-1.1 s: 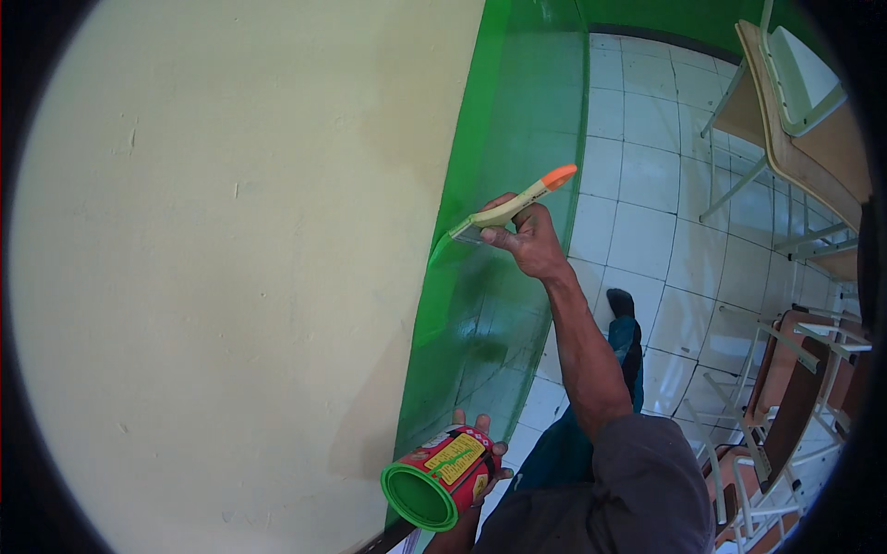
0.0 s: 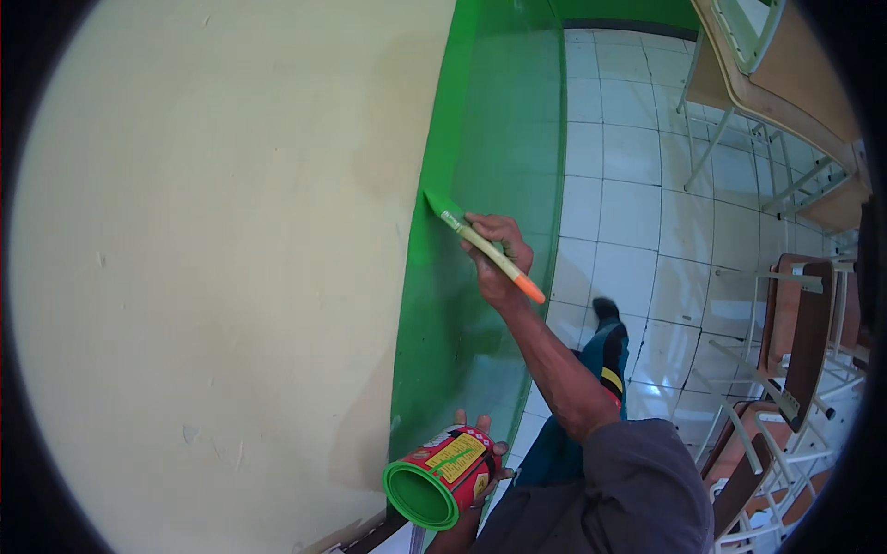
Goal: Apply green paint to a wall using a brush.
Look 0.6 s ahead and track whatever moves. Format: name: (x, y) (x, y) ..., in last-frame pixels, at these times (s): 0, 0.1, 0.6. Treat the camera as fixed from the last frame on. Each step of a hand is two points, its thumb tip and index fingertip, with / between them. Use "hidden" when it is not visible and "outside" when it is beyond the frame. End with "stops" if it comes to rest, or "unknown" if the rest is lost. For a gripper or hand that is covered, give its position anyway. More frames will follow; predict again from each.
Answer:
paintbrush with cream handle and orange tip: (484, 247) (481, 259) (467, 291)
right hand: (467, 239)/(479, 228) (463, 254)/(475, 243) (452, 285)/(462, 277)

